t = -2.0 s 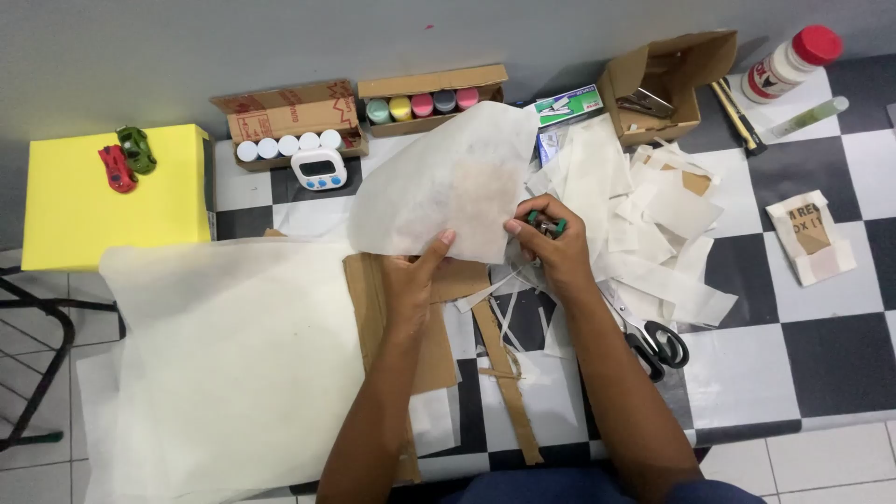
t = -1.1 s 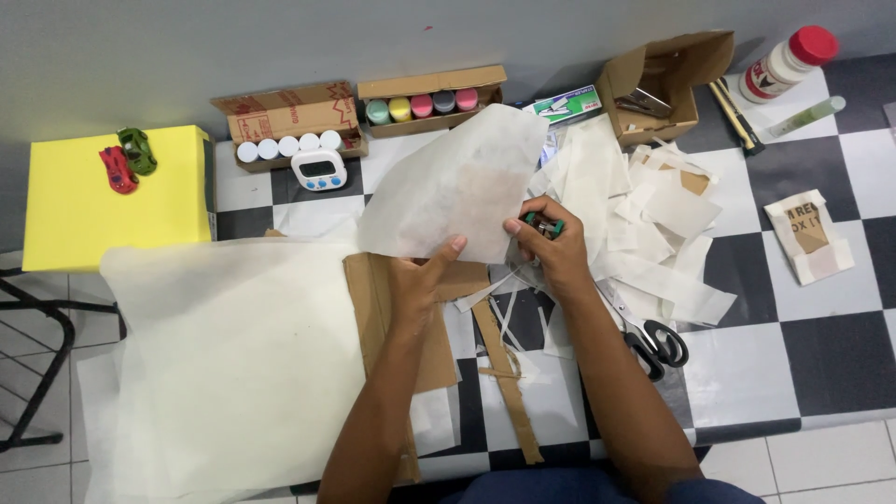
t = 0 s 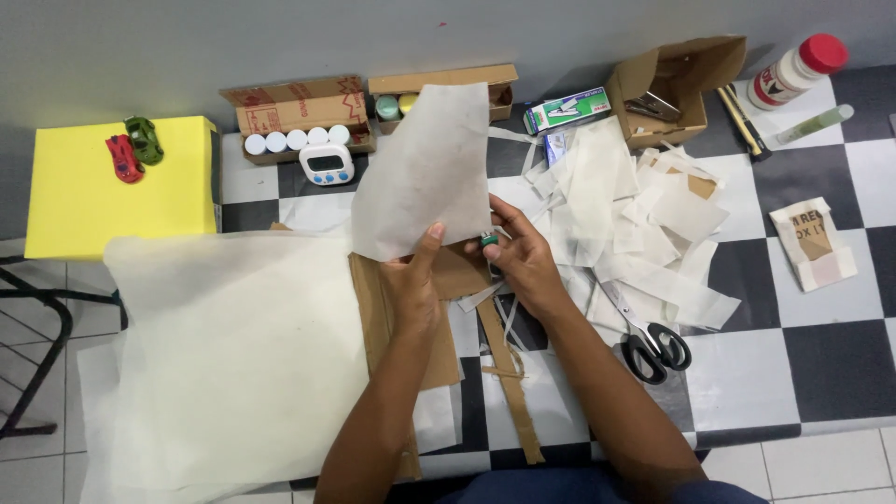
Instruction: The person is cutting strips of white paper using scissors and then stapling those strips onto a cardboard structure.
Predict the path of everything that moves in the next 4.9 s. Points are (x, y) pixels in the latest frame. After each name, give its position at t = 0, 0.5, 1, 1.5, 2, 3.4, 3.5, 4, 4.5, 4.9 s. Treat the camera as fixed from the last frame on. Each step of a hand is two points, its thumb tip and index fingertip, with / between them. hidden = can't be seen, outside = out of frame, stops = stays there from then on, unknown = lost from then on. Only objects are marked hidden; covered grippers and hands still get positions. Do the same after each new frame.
translucent white paper sheet: (430, 176) (437, 179) (447, 183) (451, 184) (457, 185) (463, 189) (462, 188) (467, 190) (472, 192) (474, 190)
small green and metal stapler: (490, 244) (496, 243) (500, 240) (499, 244) (490, 250) (480, 256) stops
left hand: (442, 223)/(409, 203) (450, 227)/(415, 201) (457, 231)/(422, 204) (461, 231)/(427, 207) (463, 234)/(433, 207) (465, 235)/(438, 205) (465, 236)/(439, 209) (471, 236)/(448, 212) stops
right hand: (483, 248)/(488, 196) (490, 247)/(485, 220) (498, 242)/(494, 228) (493, 243)/(494, 231) (477, 257)/(486, 225) (473, 267)/(489, 246) (472, 267)/(489, 243) (468, 264)/(480, 243) stops

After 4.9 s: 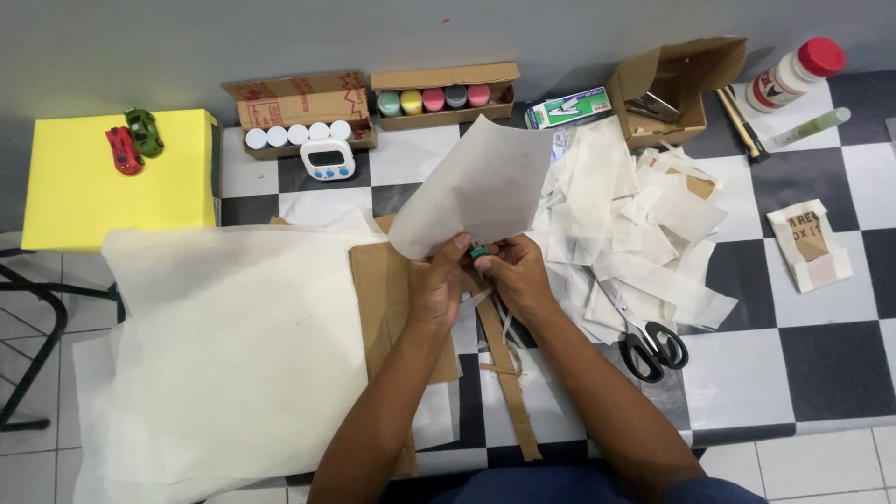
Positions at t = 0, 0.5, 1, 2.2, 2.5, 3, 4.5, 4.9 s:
translucent white paper sheet: (475, 188) (458, 171) (412, 224) (377, 211) stops
small green and metal stapler: (479, 252) (491, 239) (529, 223) (495, 221) (479, 221) (483, 226) (490, 227) (499, 230)
left hand: (471, 232)/(449, 206) (447, 223)/(421, 199) (391, 270)/(382, 267) (443, 229)/(460, 224) (414, 222)/(441, 218) (435, 224)/(451, 220) (449, 231)/(461, 222) (472, 240)/(476, 225)
right hand: (470, 257)/(480, 235) (481, 240)/(483, 217) (564, 201)/(512, 184) (549, 204)/(524, 192) (535, 209)/(542, 184) (462, 252)/(449, 233) (467, 247)/(456, 235) (473, 245)/(474, 238)

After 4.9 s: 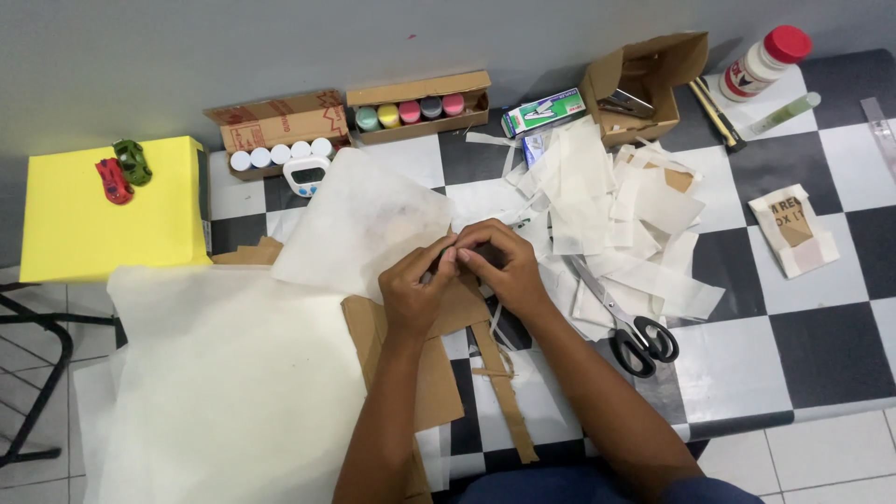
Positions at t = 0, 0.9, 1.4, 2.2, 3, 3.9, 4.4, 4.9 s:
small green and metal stapler: (479, 235) (474, 241) (470, 238) (473, 235) (474, 235) (461, 236) (458, 243) (462, 244)
strip of metal staples: hidden hidden hidden hidden hidden (498, 209) (481, 224) (472, 225)
left hand: (453, 247)/(456, 232) (441, 245)/(450, 236) (423, 235)/(437, 232) (427, 236)/(440, 234) (427, 235)/(441, 235) (451, 241)/(442, 231) (459, 248)/(450, 239) (466, 249)/(458, 239)
right hand: (455, 251)/(455, 245) (492, 230)/(478, 240) (493, 229)/(477, 223) (510, 222)/(498, 206) (622, 122)/(628, 110) (497, 216)/(494, 196) (474, 231)/(479, 218) (469, 235)/(470, 209)

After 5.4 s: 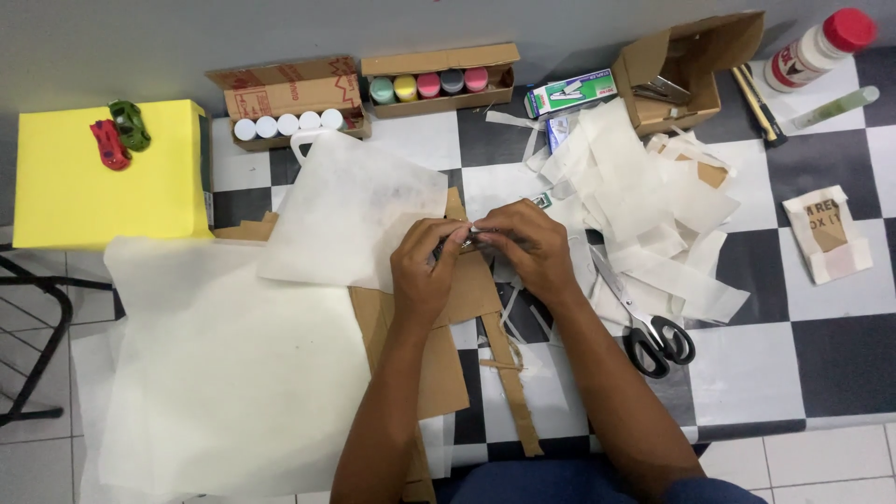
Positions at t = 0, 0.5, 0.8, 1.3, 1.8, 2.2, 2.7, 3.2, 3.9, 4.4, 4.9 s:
left hand: (463, 228)/(470, 226) (471, 234)/(473, 226) (470, 232)/(471, 226) (463, 230)/(461, 223) (464, 228)/(462, 220) (469, 227)/(463, 219) (451, 226)/(456, 211) (451, 228)/(458, 213) stops
right hand: (479, 230)/(473, 218) (483, 227)/(485, 216) (473, 234)/(478, 215) (468, 242)/(468, 222) (471, 240)/(474, 215) (499, 216)/(495, 210) (463, 238)/(459, 227) (462, 239)/(457, 232) (458, 250)/(456, 241) (467, 238)/(464, 231) (475, 232)/(468, 230)

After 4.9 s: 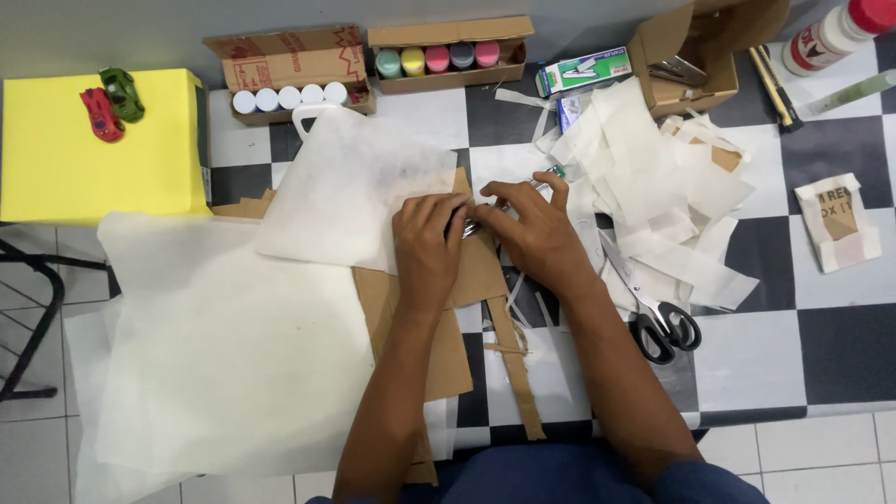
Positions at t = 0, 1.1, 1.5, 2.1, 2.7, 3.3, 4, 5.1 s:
left hand: (465, 209)/(468, 199) (467, 209)/(470, 196) (470, 210)/(473, 197) (481, 223)/(486, 218) (480, 221)/(481, 219) (475, 221)/(484, 215) stops
right hand: (484, 213)/(476, 211) (489, 216)/(483, 219) (485, 221)/(481, 217) (506, 211)/(495, 201) (514, 205)/(507, 204) (510, 204)/(503, 201) (500, 204)/(502, 203) (501, 205)/(502, 204)

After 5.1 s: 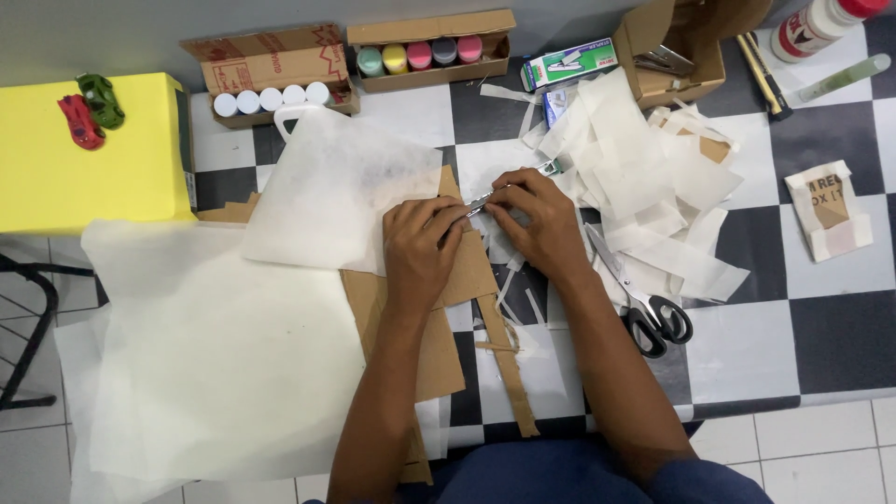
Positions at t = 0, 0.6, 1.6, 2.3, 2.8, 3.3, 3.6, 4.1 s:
left hand: (462, 216)/(469, 208) (459, 218)/(471, 210) (463, 217)/(473, 206) (462, 215)/(469, 202) (462, 222)/(460, 189) stops
right hand: (488, 202)/(489, 201) (484, 201)/(488, 199) (487, 203)/(488, 201) (480, 210)/(479, 204) (469, 216)/(468, 210) (471, 217)/(460, 214) (498, 200)/(483, 196) (506, 196)/(491, 199)

